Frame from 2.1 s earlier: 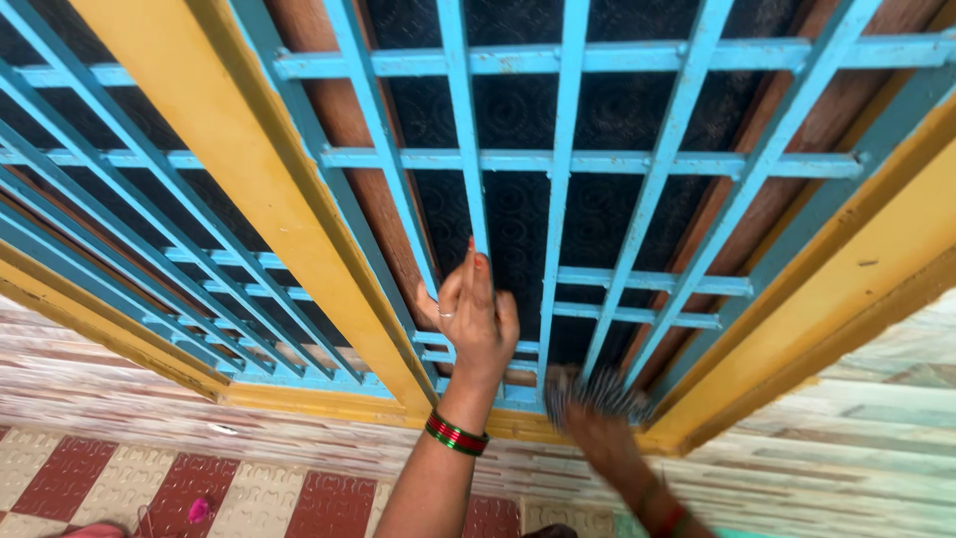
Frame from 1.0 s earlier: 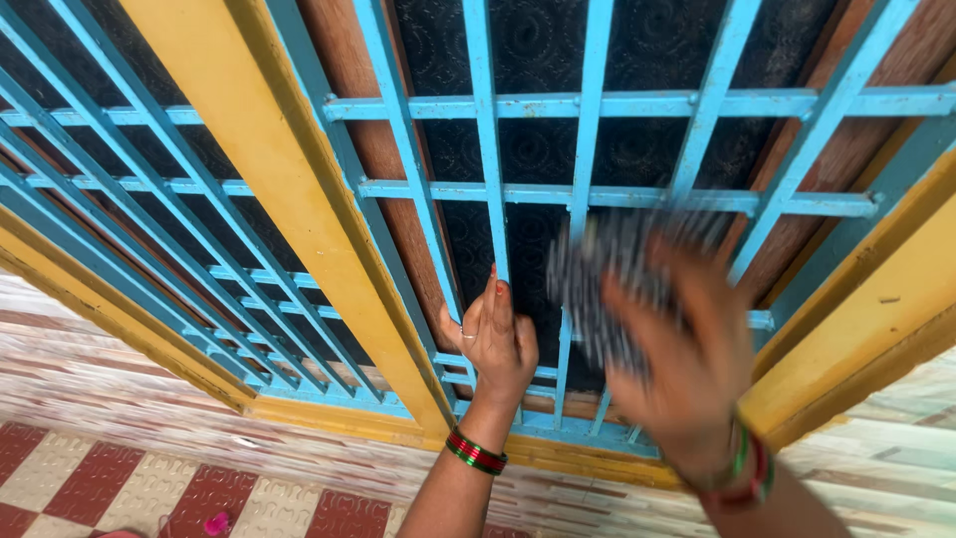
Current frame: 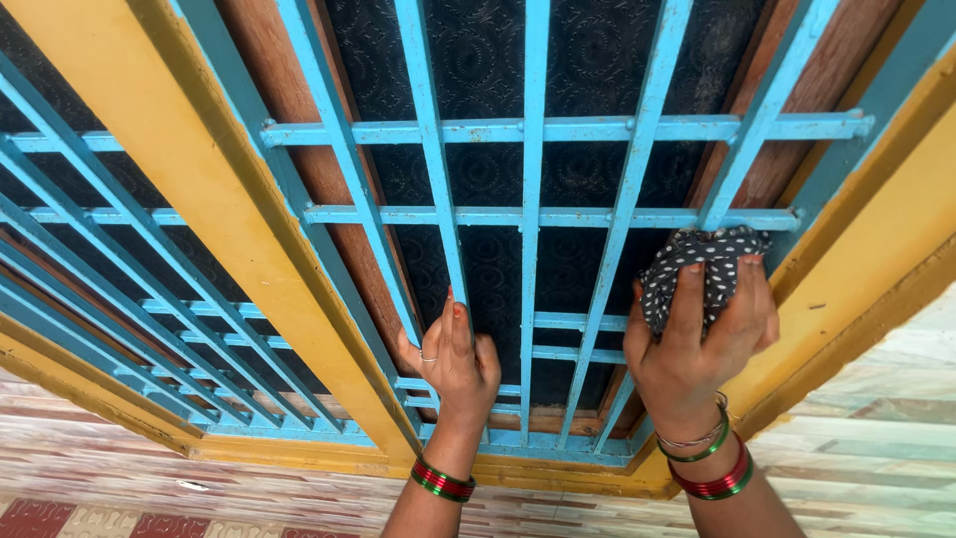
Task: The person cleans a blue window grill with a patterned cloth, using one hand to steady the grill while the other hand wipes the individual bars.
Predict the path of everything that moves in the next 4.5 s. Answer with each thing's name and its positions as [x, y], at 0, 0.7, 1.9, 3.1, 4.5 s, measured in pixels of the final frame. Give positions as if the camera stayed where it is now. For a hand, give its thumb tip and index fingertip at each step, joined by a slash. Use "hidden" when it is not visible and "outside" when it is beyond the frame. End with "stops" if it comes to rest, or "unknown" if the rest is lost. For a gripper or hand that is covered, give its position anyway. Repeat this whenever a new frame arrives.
dark cloth with white dots: [699, 273] [673, 423] [618, 436] [559, 454] [563, 359]
left hand: [469, 329]/[453, 305] [473, 327]/[461, 301] [473, 326]/[469, 300] [468, 323]/[476, 298] [475, 324]/[512, 319]
right hand: [643, 288]/[688, 255] [647, 454]/[670, 429] [607, 463]/[610, 435] [553, 479]/[528, 457] [547, 393]/[536, 371]

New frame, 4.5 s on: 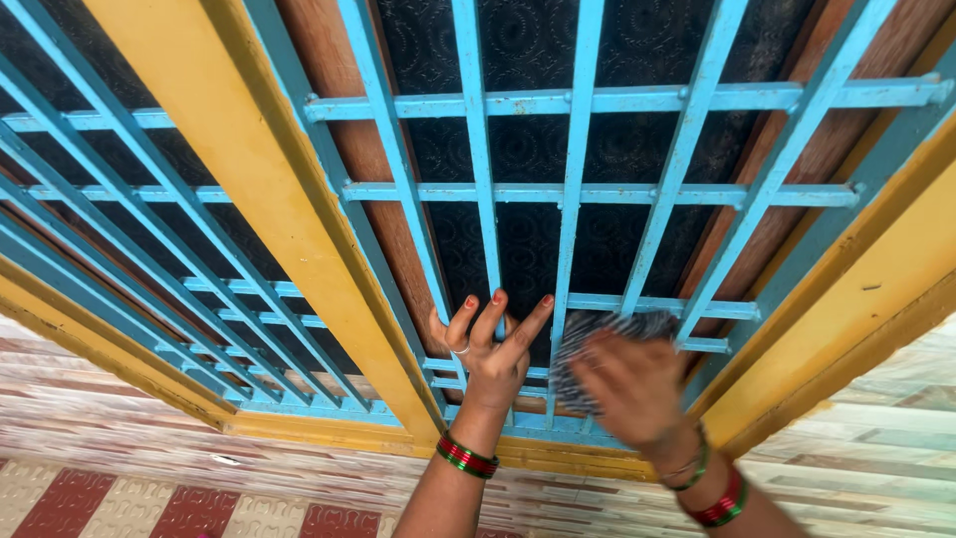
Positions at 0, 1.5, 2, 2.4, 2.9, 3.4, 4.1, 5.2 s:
dark cloth with white dots: [605, 350] [720, 350] [626, 444] [619, 449] [530, 445] [525, 434] [526, 432] [623, 454]
left hand: [511, 310]/[551, 307] [511, 309]/[550, 315] [517, 310]/[548, 317] [514, 312]/[534, 333] [505, 318]/[518, 305] [510, 318]/[523, 303] [515, 318]/[526, 318] [514, 317]/[525, 320]
right hand: [586, 383]/[577, 361] [706, 377]/[734, 364] [631, 472]/[618, 446] [616, 476]/[603, 453] [530, 463]/[513, 449] [503, 455]/[494, 432] [502, 461]/[487, 438] [615, 474]/[604, 444]

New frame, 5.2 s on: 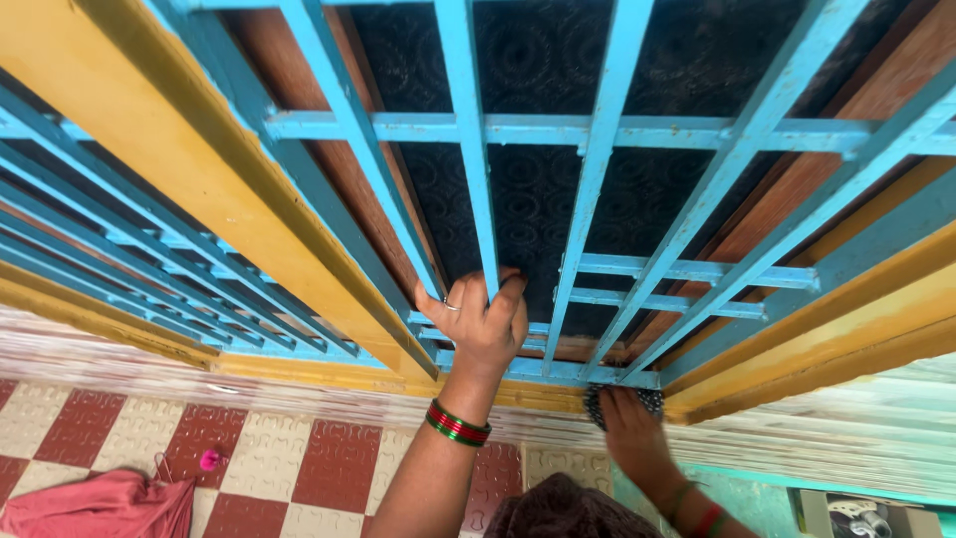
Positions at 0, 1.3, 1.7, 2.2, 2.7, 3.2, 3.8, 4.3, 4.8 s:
dark cloth with white dots: [621, 402] [630, 347] [590, 401] [627, 397] [694, 291] [600, 222] [516, 201] [476, 407] [377, 103]
left hand: [508, 278]/[520, 283] [506, 281]/[513, 287] [507, 283]/[519, 288] [502, 284]/[515, 288] [501, 287]/[510, 297] [496, 292]/[503, 295] [461, 336]/[442, 250] [512, 489]/[435, 410] [462, 128]/[317, 61]
right hand: [612, 421]/[602, 392] [620, 372]/[642, 363] [594, 421]/[579, 398] [609, 420]/[599, 398] [646, 312]/[655, 282] [602, 288]/[594, 238] [490, 256]/[478, 222] [474, 455]/[473, 393] [614, 230]/[649, 166]

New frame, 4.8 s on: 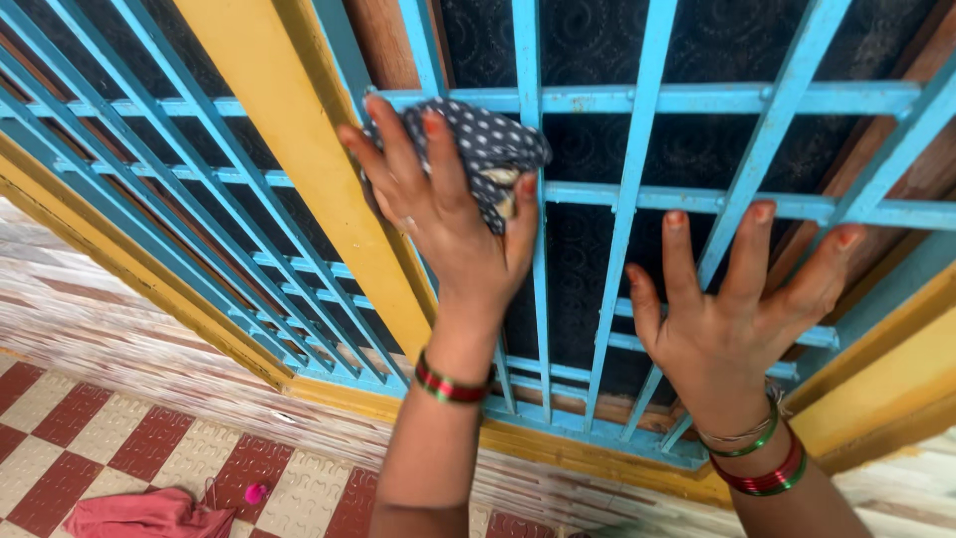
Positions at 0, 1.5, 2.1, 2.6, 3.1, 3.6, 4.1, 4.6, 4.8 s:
dark cloth with white dots: [466, 154] [564, 274] [643, 264] [549, 290] [550, 358] [519, 328] [559, 256] [576, 302] [625, 296]
left hand: [523, 177]/[435, 125] [573, 297]/[576, 265] [649, 301]/[658, 255] [539, 328]/[541, 293] [546, 380]/[562, 350] [514, 354]/[528, 318] [567, 290]/[576, 255] [595, 325]/[597, 309] [623, 333]/[648, 299]
right hand: [645, 273]/[672, 217] [696, 276]/[690, 268] [688, 307]/[695, 318] [691, 286]/[682, 258] [700, 292]/[683, 268] [696, 285]/[680, 259] [698, 291]/[685, 273] [725, 305]/[698, 271] [738, 309]/[731, 287]

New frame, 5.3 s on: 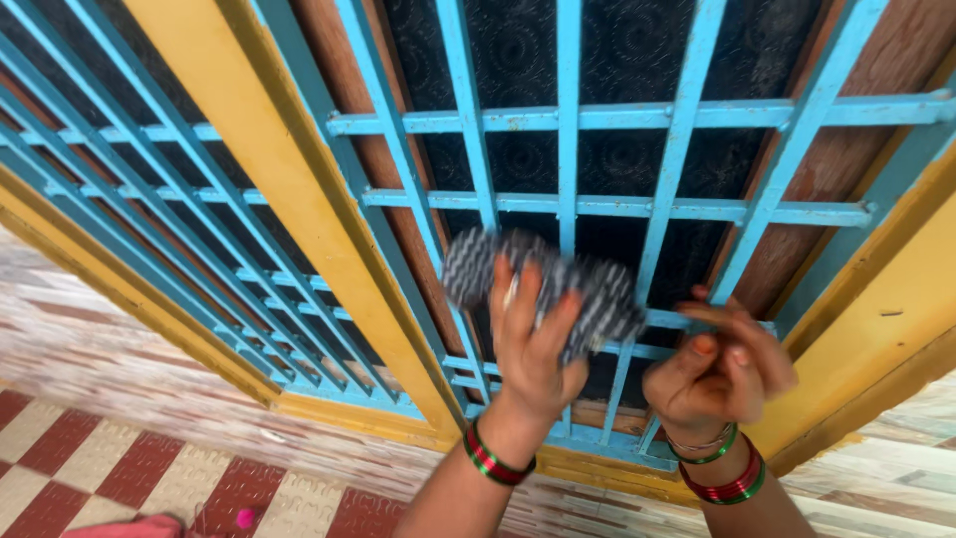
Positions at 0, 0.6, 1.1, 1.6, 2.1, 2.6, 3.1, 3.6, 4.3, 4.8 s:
dark cloth with white dots: [545, 290] [610, 298] [617, 397] [641, 352] [662, 421] [740, 263] [725, 362] [603, 438] [601, 409] [564, 422]
left hand: [571, 322]/[567, 307] [639, 336]/[650, 320] [620, 418]/[656, 401] [664, 377]/[700, 354] [650, 464]/[658, 423] [509, 291]/[455, 248] [521, 292]/[482, 249] [509, 294]/[476, 261] [505, 293]/[490, 261] [500, 291]/[483, 260]
right hand: [705, 331]/[742, 338] [737, 339]/[780, 295] [731, 347]/[753, 307] [744, 370]/[753, 350] [635, 460]/[650, 398] [703, 304]/[731, 249] [680, 370]/[711, 358] [600, 453]/[584, 433] [604, 417]/[589, 400] [560, 432]/[545, 414]

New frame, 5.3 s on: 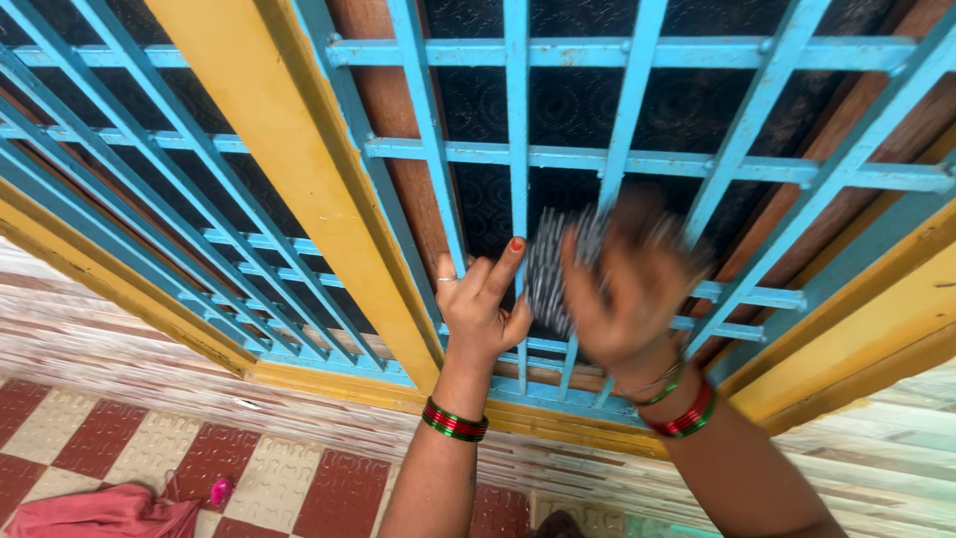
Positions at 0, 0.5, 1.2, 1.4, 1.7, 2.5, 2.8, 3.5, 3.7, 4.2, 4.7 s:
dark cloth with white dots: [590, 266] [721, 353] [776, 410] [800, 297] [797, 278] [734, 304] [643, 438] [638, 440] [573, 425] [626, 424] [595, 423]
left hand: [520, 271]/[516, 234] [527, 281]/[522, 243] [524, 272]/[524, 242] [522, 273]/[519, 241] [524, 278]/[523, 246] [523, 274]/[517, 243] [529, 275]/[524, 244] [520, 271]/[506, 244] [523, 269]/[510, 245] [511, 270]/[491, 251] [506, 270]/[496, 253]
right hand: [586, 267]/[576, 254] [709, 356]/[712, 337] [767, 420]/[776, 403] [761, 311]/[838, 255] [724, 282]/[796, 245] [699, 322]/[731, 308] [640, 454]/[633, 436] [637, 454]/[632, 430] [575, 430]/[567, 404] [629, 431]/[631, 404] [602, 440]/[589, 420]

